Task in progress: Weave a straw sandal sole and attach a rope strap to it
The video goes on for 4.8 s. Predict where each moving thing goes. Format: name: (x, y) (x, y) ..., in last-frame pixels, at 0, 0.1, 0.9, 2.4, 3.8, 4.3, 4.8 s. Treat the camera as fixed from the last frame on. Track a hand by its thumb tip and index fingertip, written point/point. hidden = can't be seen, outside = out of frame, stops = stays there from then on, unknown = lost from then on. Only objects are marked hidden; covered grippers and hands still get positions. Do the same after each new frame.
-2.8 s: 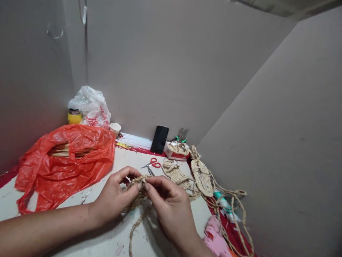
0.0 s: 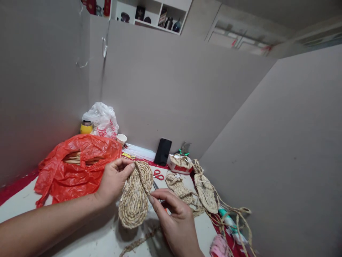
straw sandal with white trim: (178, 186) (178, 186) (178, 186) (177, 171) (188, 169) (190, 167) (187, 174)
right hand: (152, 197)/(149, 201) (153, 197)/(149, 200) (152, 197)/(149, 197) (179, 181)/(186, 162) (185, 177)/(206, 159) (187, 175)/(209, 160) unknown

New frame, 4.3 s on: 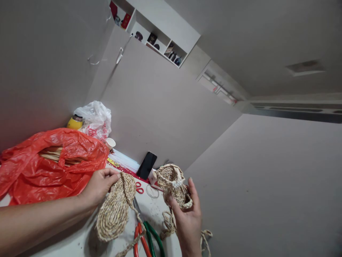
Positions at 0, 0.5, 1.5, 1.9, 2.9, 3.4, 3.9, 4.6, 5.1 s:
woven straw sandal sole: (116, 207) (116, 208) (120, 213) (119, 213) (122, 219) (120, 222) (120, 219) (119, 218) (121, 236)
short braided rope strap: (126, 192) (126, 193) (130, 197) (133, 196) (136, 194) (135, 198) (134, 196) (144, 201) (137, 209)
straw sandal with white trim: (174, 185) (171, 189) (164, 201) stops
left hand: (124, 176)/(122, 178) (124, 176)/(122, 179) (128, 180)/(127, 182) (129, 180)/(126, 182) (131, 180)/(128, 178) (132, 185)/(132, 181) (129, 183)/(129, 180) (130, 195)/(131, 198) (133, 211)/(136, 212)

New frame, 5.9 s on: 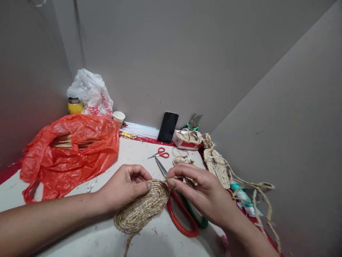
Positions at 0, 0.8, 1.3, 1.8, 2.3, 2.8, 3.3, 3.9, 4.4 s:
woven straw sandal sole: (143, 207) (142, 210) (141, 211) (138, 212) (140, 215) (143, 215) (145, 212) (145, 210) (144, 200)
short braided rope strap: (161, 181) (156, 188) (156, 187) (152, 188) (151, 190) (151, 189) (149, 192) (148, 187) (149, 182)
left hand: (155, 188)/(152, 185) (156, 190)/(152, 185) (159, 188)/(151, 186) (150, 191)/(150, 189) (151, 198)/(150, 191) (151, 197)/(151, 192) (146, 197)/(150, 196) (145, 192)/(150, 190) (143, 186)/(148, 187)
right hand: (170, 179)/(169, 186) (162, 189)/(158, 195) (161, 188)/(158, 193) (159, 190)/(155, 194) (158, 193)/(153, 193) (158, 194)/(155, 197) (159, 195)/(154, 199) (156, 193)/(156, 200) (158, 190)/(152, 186)

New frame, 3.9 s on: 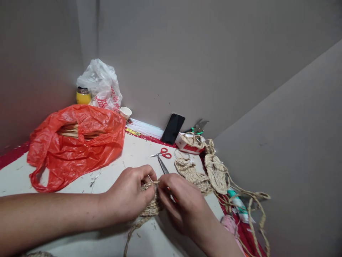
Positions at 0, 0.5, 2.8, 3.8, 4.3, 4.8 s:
woven straw sandal sole: (150, 204) (150, 195) (152, 189) (151, 206) (153, 209) (159, 210)
short braided rope strap: (154, 183) (156, 178) (155, 183) (171, 187) (171, 186) (176, 185)
left hand: (151, 188)/(156, 186) (150, 181)/(155, 183) (154, 186)/(160, 182) (159, 180)/(164, 177) (164, 184)/(168, 180) (172, 200)/(171, 181)
right hand: (162, 189)/(162, 196) (165, 186)/(159, 183) (163, 194)/(160, 188) (180, 196)/(178, 163) (167, 191)/(162, 172) (173, 192)/(165, 170)

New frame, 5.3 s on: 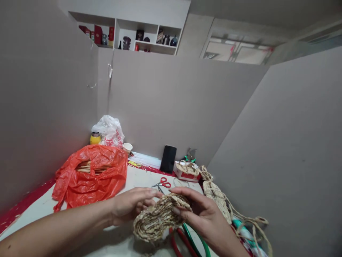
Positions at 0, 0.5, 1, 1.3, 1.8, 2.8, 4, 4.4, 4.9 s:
woven straw sandal sole: (160, 217) (149, 227) (150, 228) (148, 226) (147, 225) (142, 213) (141, 209) stops
short braided rope strap: (179, 200) (168, 207) (168, 206) (166, 201) (165, 201) (160, 191) (153, 191) stops
left hand: (159, 198)/(167, 202) (156, 194)/(174, 229) (154, 191)/(174, 229) (155, 190)/(171, 226) (156, 194)/(167, 231) (141, 173)/(166, 201) (141, 176)/(159, 186) stops
right hand: (174, 209)/(169, 195) (170, 213)/(162, 195) (169, 214)/(164, 189) (174, 211)/(170, 201) (169, 211)/(167, 211) (179, 204)/(178, 208) (164, 203)/(162, 211) (159, 202)/(162, 210) (158, 201)/(159, 209)

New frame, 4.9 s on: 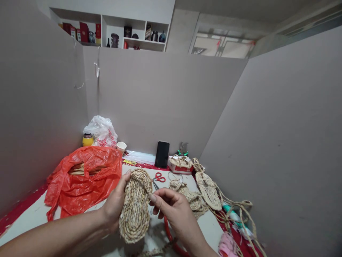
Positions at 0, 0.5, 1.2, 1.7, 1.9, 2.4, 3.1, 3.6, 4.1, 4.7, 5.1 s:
woven straw sandal sole: (136, 206) (142, 205) (145, 196) (144, 198) (145, 196) (143, 197) (139, 203) (141, 201) (142, 204) (144, 207) (145, 202)
left hand: (132, 172)/(152, 181) (133, 170)/(147, 176) (140, 180)/(143, 166) (140, 180)/(141, 165) (140, 180)/(143, 168) (139, 179)/(141, 168) (140, 180)/(142, 175) (141, 179)/(139, 175) stops
right hand: (149, 195)/(151, 203) (153, 192)/(153, 199) (157, 191)/(157, 195) (156, 192)/(156, 197) (156, 193)/(156, 196) (154, 194)/(154, 199) (154, 194)/(160, 200) (157, 195)/(159, 196) (159, 191)/(163, 194) (161, 192)/(164, 189) (159, 188)/(155, 188)

